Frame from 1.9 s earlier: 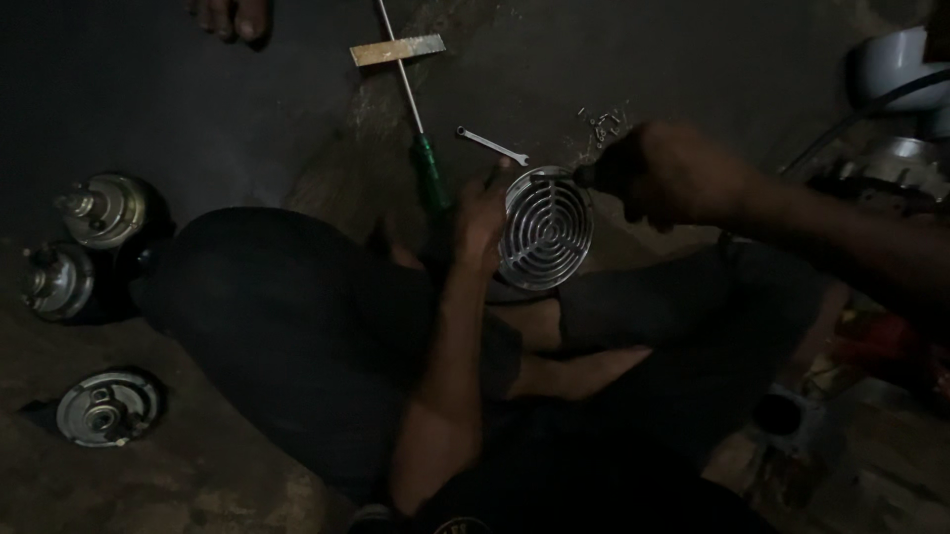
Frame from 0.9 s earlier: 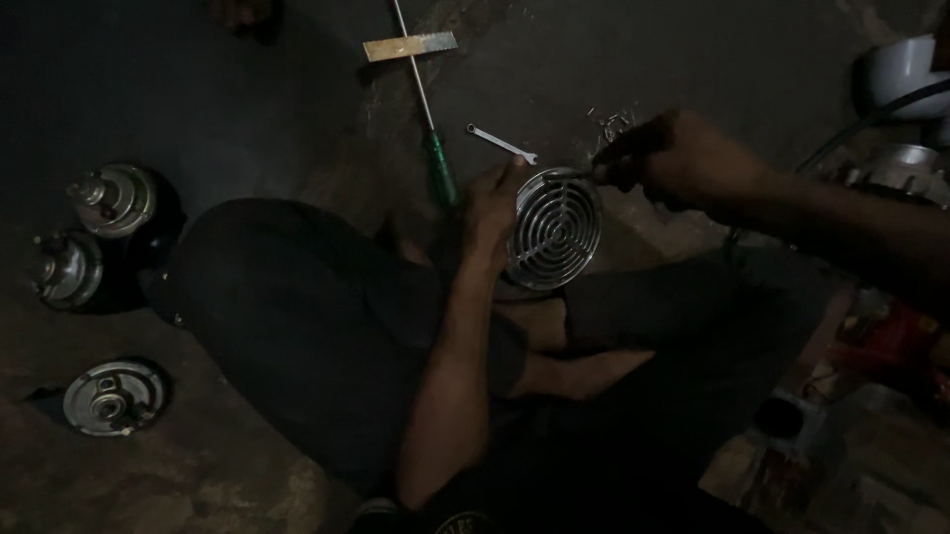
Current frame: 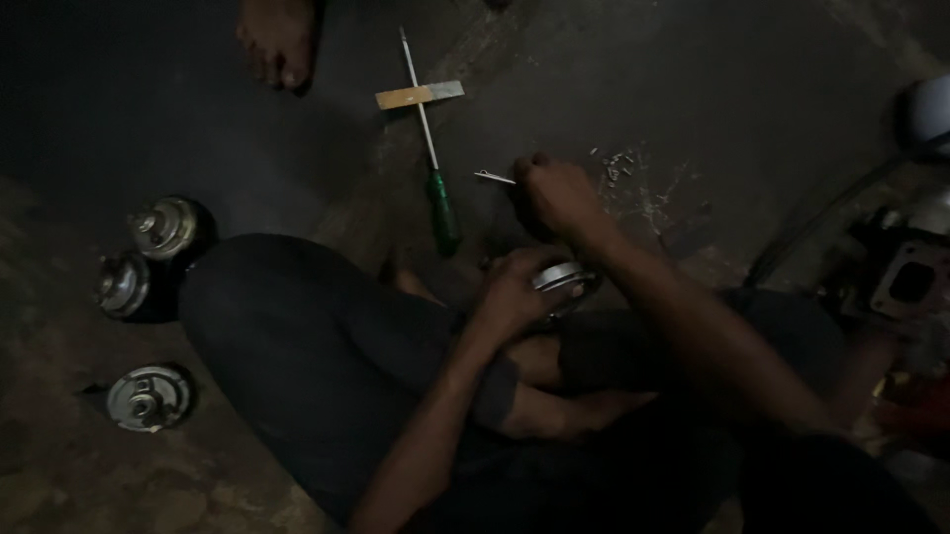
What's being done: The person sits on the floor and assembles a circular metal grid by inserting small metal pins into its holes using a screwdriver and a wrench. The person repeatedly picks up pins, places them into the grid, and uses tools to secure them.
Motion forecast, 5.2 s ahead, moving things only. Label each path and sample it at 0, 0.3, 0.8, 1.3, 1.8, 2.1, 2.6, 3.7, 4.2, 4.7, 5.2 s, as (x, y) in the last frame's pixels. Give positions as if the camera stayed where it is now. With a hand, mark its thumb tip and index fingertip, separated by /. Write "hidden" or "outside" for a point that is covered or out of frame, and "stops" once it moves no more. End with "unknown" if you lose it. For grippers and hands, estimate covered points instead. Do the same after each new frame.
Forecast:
circular chrome metal grid: (557, 280) (562, 280) (564, 288) (571, 294) (564, 281) (569, 279) (575, 279) stops
small silver wrench: (505, 181) (542, 197) (617, 228) (618, 226) (591, 225) (594, 226) (581, 219) (601, 221) (601, 224) (589, 231) (607, 259)
short green-handled screwdriver: hidden hidden (645, 243) (645, 244) (623, 232) (636, 261) (615, 335) (625, 321) (622, 318) (626, 320) (629, 323)
left hand: (576, 289)/(569, 257) (588, 288)/(577, 260) (589, 296)/(579, 265) (593, 303)/(590, 269) (584, 285)/(578, 266) (592, 281)/(578, 258) (587, 286)/(577, 255) (587, 285)/(584, 253) (593, 281)/(587, 251) (585, 290)/(585, 262) (581, 290)/(591, 258)
right hand: (521, 190)/(525, 176) (581, 214)/(583, 205) (605, 256)/(608, 247) (603, 261)/(606, 250) (592, 250)/(591, 239) (630, 292)/(642, 235) (618, 348)/(621, 323) (631, 347)/(631, 313) (628, 361)/(630, 316) (627, 357)/(638, 322) (632, 360)/(637, 324)

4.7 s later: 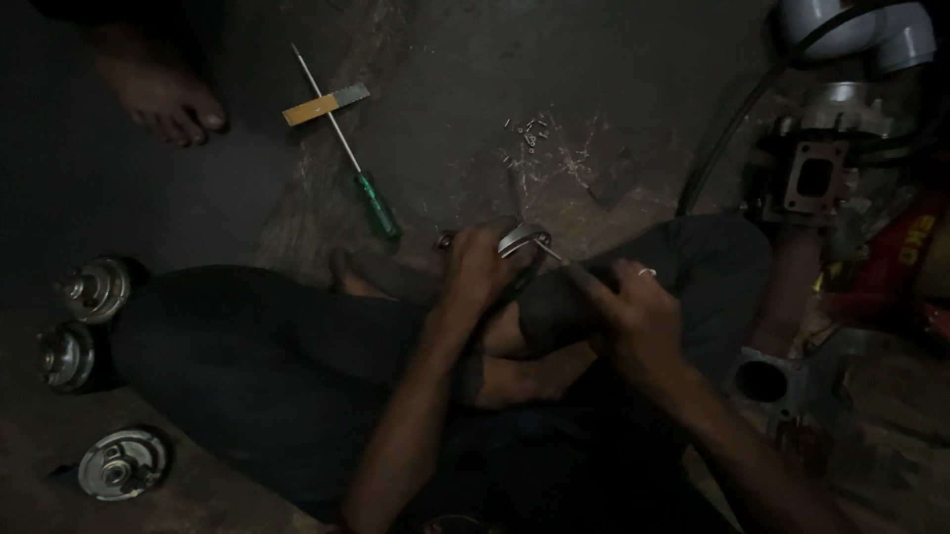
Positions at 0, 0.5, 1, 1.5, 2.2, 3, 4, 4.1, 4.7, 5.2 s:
small silver wrench: (518, 194) (540, 217) (563, 239) stops
right hand: (581, 302)/(582, 267) (586, 304)/(581, 269) (598, 295)/(594, 263) (595, 285)/(602, 252) (584, 301)/(589, 273) (597, 285)/(605, 274) (602, 287)/(607, 281) (592, 293)/(602, 278) (610, 278)/(612, 260) (603, 286)/(604, 276)

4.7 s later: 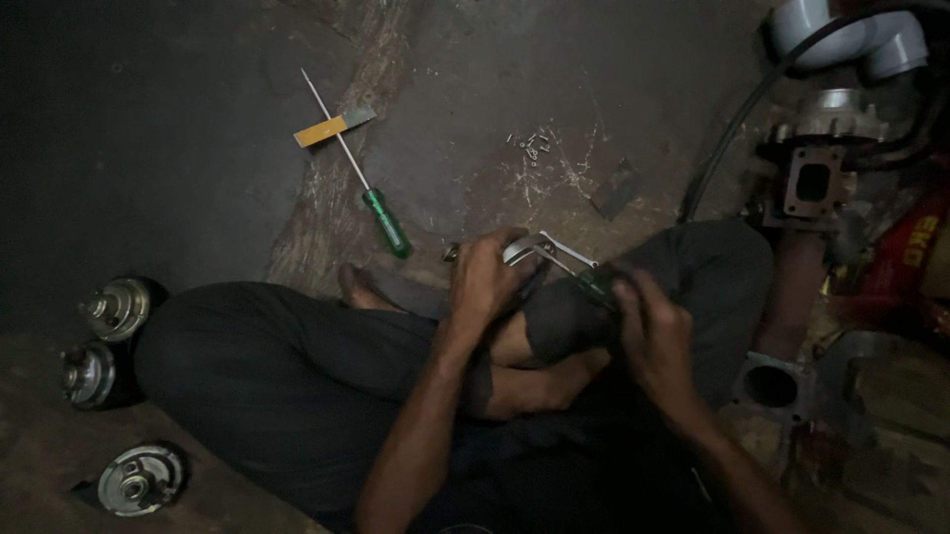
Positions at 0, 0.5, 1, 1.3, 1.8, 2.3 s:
circular chrome metal grid: (522, 252) (521, 251) (521, 251) (528, 246) (497, 234) (495, 236)
short green-handled screwdriver: (583, 280) (583, 282) (586, 280) (590, 276) (569, 189) (586, 218)
left hand: (533, 257)/(524, 231) (534, 258)/(521, 231) (533, 257)/(523, 228) (542, 250)/(527, 226) (534, 179)/(530, 175) (519, 188)/(509, 186)
right hand: (615, 287)/(616, 269) (609, 295)/(609, 285) (595, 312)/(598, 288) (605, 291)/(610, 272) (575, 189)/(577, 175) (596, 207)/(592, 199)

